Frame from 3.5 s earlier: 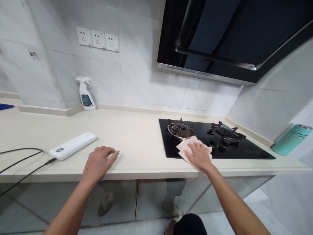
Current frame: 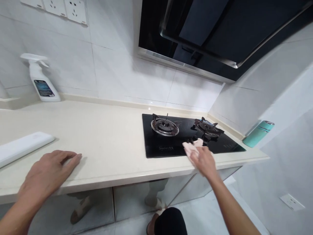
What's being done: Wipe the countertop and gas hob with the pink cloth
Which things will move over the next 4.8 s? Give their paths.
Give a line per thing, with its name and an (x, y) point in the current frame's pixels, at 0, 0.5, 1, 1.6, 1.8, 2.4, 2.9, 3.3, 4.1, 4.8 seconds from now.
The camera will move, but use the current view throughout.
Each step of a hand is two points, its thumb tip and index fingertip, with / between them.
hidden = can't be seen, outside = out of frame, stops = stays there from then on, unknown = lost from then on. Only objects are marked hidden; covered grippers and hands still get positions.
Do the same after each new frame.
pink cloth: (194, 150) (184, 133) (187, 131) (174, 151) (145, 155) (189, 160) (184, 159) (96, 199) (142, 147) (140, 132)
left hand: (79, 157)/(76, 159) (77, 158)/(75, 161) (76, 156)/(74, 161) (78, 156)/(78, 160) (78, 156)/(77, 160) (76, 156)/(75, 159) (80, 158)/(80, 160) (74, 158)/(75, 162) (121, 147)/(124, 143) (150, 132)/(150, 128)
right hand: (194, 151)/(195, 148) (186, 129)/(184, 127) (184, 131)/(185, 131) (170, 151)/(169, 146) (142, 163)/(141, 155) (193, 158)/(191, 156) (187, 156)/(189, 153) (98, 191)/(97, 188) (155, 144)/(154, 140) (180, 161)/(179, 154)

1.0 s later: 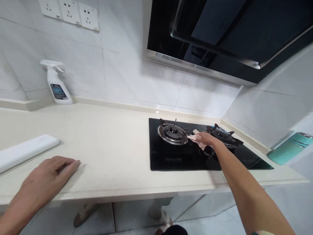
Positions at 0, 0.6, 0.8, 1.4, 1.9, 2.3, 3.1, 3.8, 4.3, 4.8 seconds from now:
pink cloth: (198, 140) (182, 164) (150, 166) (201, 176) (195, 174) (90, 219) (146, 158) (146, 138) (138, 124) (137, 164)
left hand: (77, 161)/(76, 166) (79, 163)/(79, 166) (79, 163)/(79, 165) (77, 161)/(77, 164) (81, 164)/(82, 166) (74, 165)/(76, 168) (123, 156)/(127, 152) (157, 138)/(157, 134) (148, 123)/(146, 120) (149, 171)/(150, 157)
right hand: (195, 139)/(195, 139) (179, 163)/(177, 157) (145, 175)/(145, 165) (206, 175)/(203, 171) (199, 171)/(201, 167) (93, 210)/(92, 205) (162, 154)/(161, 148) (190, 175)/(188, 166) (192, 175)/(189, 166) (192, 173)/(189, 165)

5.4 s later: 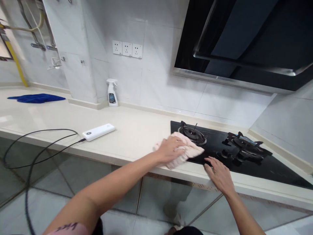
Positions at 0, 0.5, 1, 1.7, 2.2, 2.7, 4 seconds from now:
pink cloth: (180, 149) (153, 156) (138, 162) (162, 137) (155, 123) (134, 122) (131, 130)
left hand: (185, 152)/(186, 149) (159, 164)/(161, 157) (146, 161)/(146, 157) (170, 137)/(171, 132) (162, 121)/(159, 118) (144, 121)/(140, 118) (137, 129)/(135, 124)

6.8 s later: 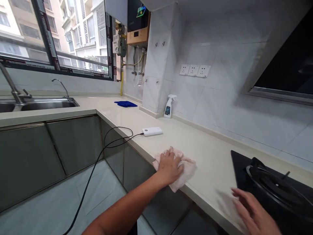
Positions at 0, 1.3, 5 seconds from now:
pink cloth: (175, 168) (160, 160) (152, 152)
left hand: (183, 167)/(181, 159) (165, 154)/(165, 150) (150, 161)/(155, 150)
right hand: (236, 202)/(231, 194) (160, 135)/(155, 134) outside

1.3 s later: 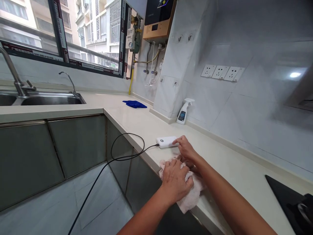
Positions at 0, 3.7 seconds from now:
pink cloth: (183, 184) (171, 170)
white power bank: (168, 142) (175, 142)
left hand: (190, 177)/(189, 170) (168, 182)/(175, 168)

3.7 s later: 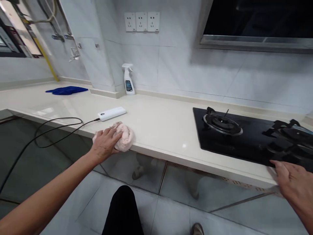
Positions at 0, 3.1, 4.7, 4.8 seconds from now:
pink cloth: (117, 138) (210, 163) (224, 180) (201, 174)
right hand: (279, 164)/(270, 155) (206, 168)/(203, 157) (214, 182)/(228, 174) (192, 180)/(201, 168)

